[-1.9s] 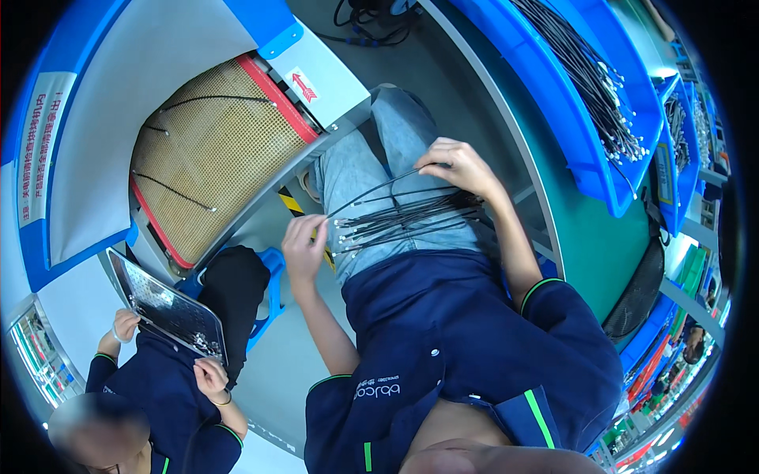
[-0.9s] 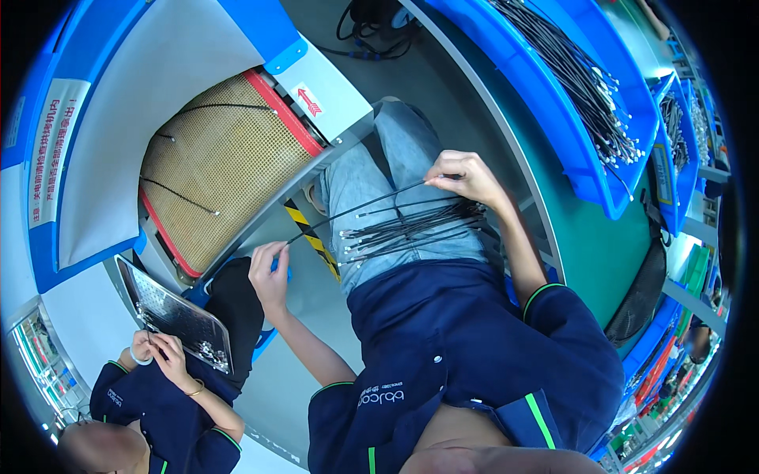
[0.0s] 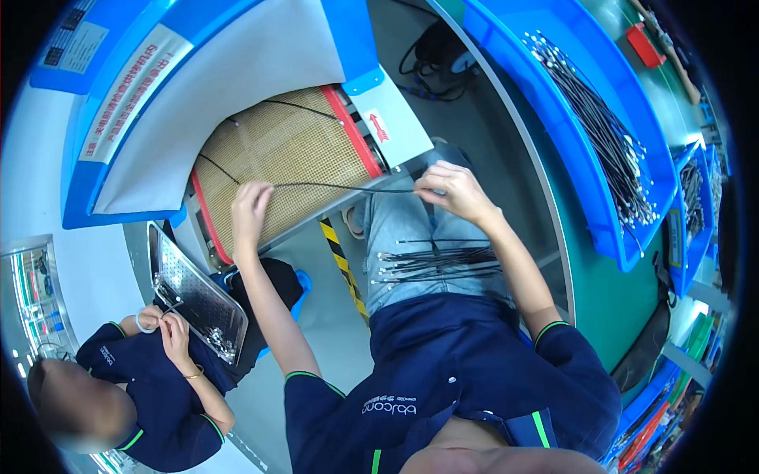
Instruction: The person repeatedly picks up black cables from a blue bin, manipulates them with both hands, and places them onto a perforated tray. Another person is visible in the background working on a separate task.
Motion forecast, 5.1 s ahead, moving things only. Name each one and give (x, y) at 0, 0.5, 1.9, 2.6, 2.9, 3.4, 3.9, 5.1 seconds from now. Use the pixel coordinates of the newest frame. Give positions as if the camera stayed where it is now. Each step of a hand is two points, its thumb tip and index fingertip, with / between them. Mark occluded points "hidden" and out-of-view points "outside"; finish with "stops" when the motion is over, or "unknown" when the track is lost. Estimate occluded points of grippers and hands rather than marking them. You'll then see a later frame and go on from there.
black cable with metal ends: (342, 187) (299, 155) (294, 125) stops
black cable with metal ends: hidden hidden (438, 236) (437, 236) (437, 236) (434, 237) (421, 227) (424, 213)
left hand: (269, 192)/(267, 188) (246, 155)/(244, 152) (397, 247)/(398, 240) (405, 245)/(404, 239) (406, 245)/(405, 240) (395, 247)/(394, 243) (344, 250)/(343, 248) (348, 234)/(346, 231)
right hand: (420, 195)/(420, 189) (365, 169)/(366, 162) (452, 239)/(449, 234) (449, 239)/(444, 232) (447, 240)/(442, 233) (444, 240)/(442, 234) (478, 222)/(478, 216) (495, 216)/(497, 212)

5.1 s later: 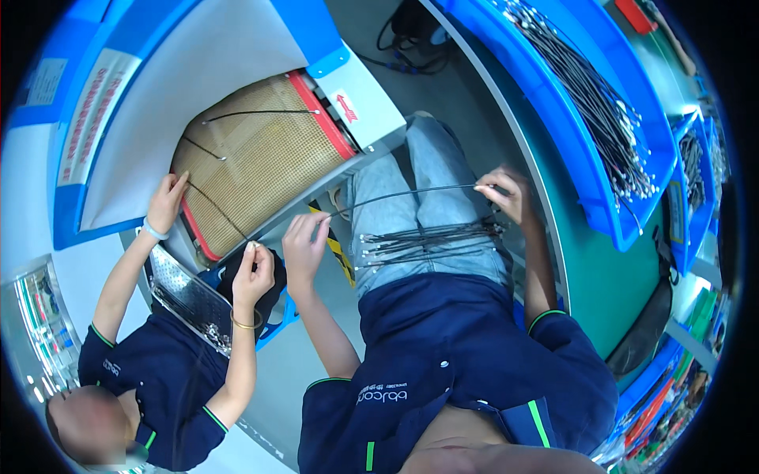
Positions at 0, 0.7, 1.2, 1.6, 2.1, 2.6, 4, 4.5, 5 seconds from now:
black cable with metal ends: (403, 192) (284, 147) (275, 135) (271, 138) (258, 102) stops
black cable with metal ends: hidden hidden hidden hidden hidden (416, 220) (401, 227) (402, 214) (394, 216)
left hand: (327, 219)/(324, 216) (226, 149)/(225, 145) (227, 139)/(226, 135) (218, 139)/(214, 125) (343, 216)/(343, 202) (373, 236)/(370, 222) (384, 236)/(383, 230) (346, 241)/(344, 235) (328, 246)/(325, 241)
right hand: (479, 191)/(482, 187) (361, 166)/(364, 159) (342, 156)/(344, 148) (358, 160)/(359, 150) (435, 231)/(436, 223) (435, 221)/(436, 217) (406, 231)/(404, 225) (437, 210)/(437, 202) (456, 200)/(454, 193)

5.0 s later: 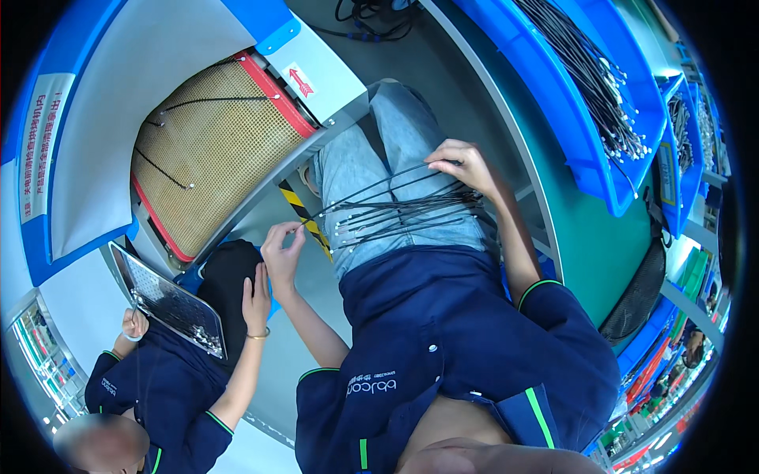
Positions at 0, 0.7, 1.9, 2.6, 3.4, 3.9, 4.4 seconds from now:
black cable with metal ends: (368, 188) (368, 186) (261, 152) (223, 111) (218, 96) stops
left hand: (300, 226)/(297, 221) (292, 228)/(288, 223) (210, 164)/(207, 161) (189, 125)/(186, 121) (284, 212)/(266, 203) (339, 202)/(328, 182) (342, 202)/(342, 196)
right hand: (434, 167)/(431, 160) (437, 167)/(437, 161) (360, 154)/(361, 147) (302, 124)/(305, 116) (413, 192)/(410, 183) (420, 185)/(420, 181) (429, 173)/(423, 166)

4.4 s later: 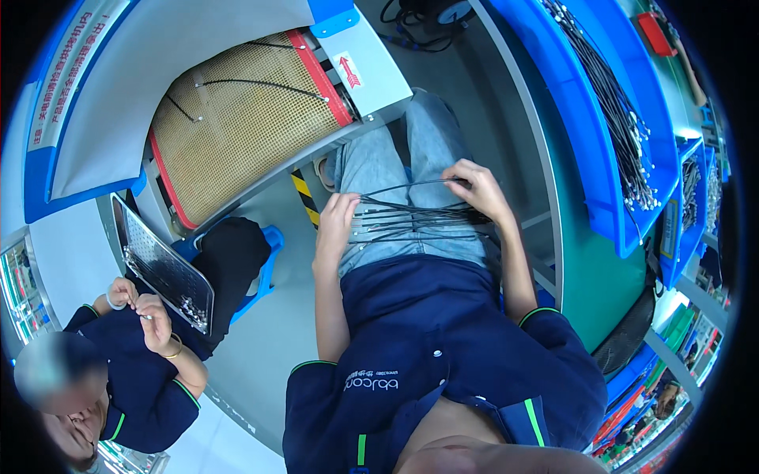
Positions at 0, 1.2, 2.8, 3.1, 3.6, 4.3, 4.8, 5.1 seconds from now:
black cable with metal ends: (409, 184) (407, 198) (396, 194) (399, 190) (376, 192) (251, 96) (262, 79) (262, 79)
left hand: (358, 202)/(358, 195) (383, 208)/(383, 204) (302, 231)/(300, 226) (304, 232)/(302, 228) (283, 218)/(281, 212) (208, 112)/(205, 109) (203, 110)/(193, 97) (308, 176)/(307, 164)
right hand: (447, 187)/(442, 178) (405, 205)/(405, 198) (459, 191)/(457, 186) (456, 195)/(456, 191) (447, 188)/(448, 183) (336, 121)/(336, 112) (371, 140)/(371, 129) (420, 210)/(421, 201)

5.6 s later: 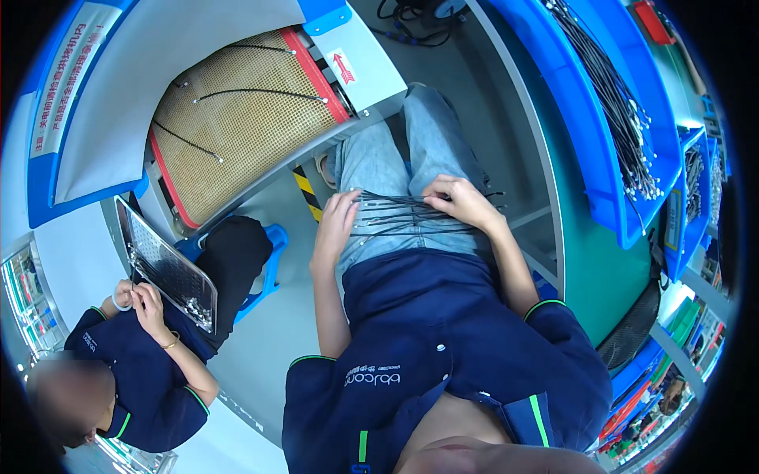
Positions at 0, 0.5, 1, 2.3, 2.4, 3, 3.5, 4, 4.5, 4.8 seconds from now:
black cable with metal ends: (409, 198) (399, 195) (396, 197) (394, 195) (393, 195) (393, 183) (376, 179) (371, 188) (298, 127) (253, 95)
left hand: (355, 206)/(358, 192) (378, 206)/(377, 196) (381, 205)/(378, 197) (375, 204)/(374, 199) (371, 204)/(371, 200) (335, 211)/(333, 205) (300, 221)/(297, 217) (290, 219)/(288, 215) (232, 149)/(230, 144) (203, 110)/(201, 108)
right hand: (428, 200)/(427, 197) (403, 201)/(401, 194) (402, 202)/(400, 195) (401, 201)/(397, 192) (402, 200)/(398, 190) (419, 183)/(418, 178) (448, 166)/(448, 160) (445, 178)/(446, 174) (400, 138)/(403, 132) (337, 113)/(338, 108)

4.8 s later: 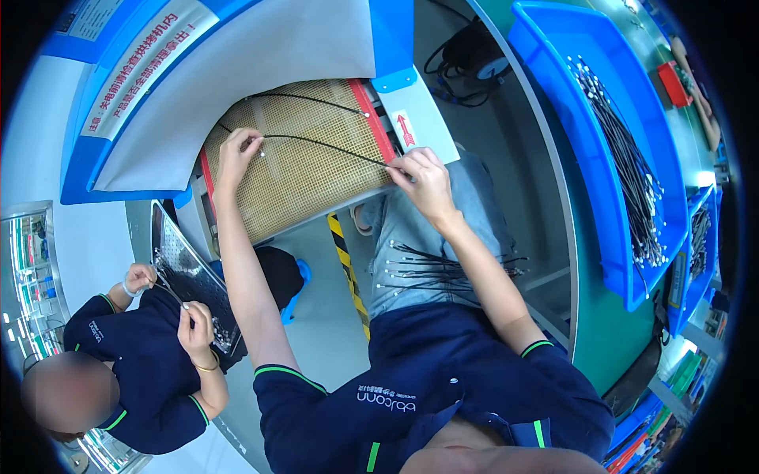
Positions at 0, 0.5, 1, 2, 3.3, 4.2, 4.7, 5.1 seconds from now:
black cable with metal ends: (326, 145) (321, 139) (351, 135) stops
black cable with metal ends: hidden hidden hidden (441, 258) (438, 257) (426, 239) (418, 245) (415, 248)
left hand: (259, 141)/(257, 138) (261, 132)/(258, 122) (396, 235)/(398, 221) (420, 265)/(424, 257) (420, 262)/(420, 257) (350, 258)/(348, 255) (340, 259)/(338, 255) (337, 258)/(335, 255)
right hand: (391, 172)/(394, 167) (389, 168)/(390, 159) (452, 256)/(453, 250) (447, 265)/(444, 258) (444, 260)/(446, 254) (489, 237)/(490, 232) (485, 244)/(487, 241) (484, 250)/(485, 246)

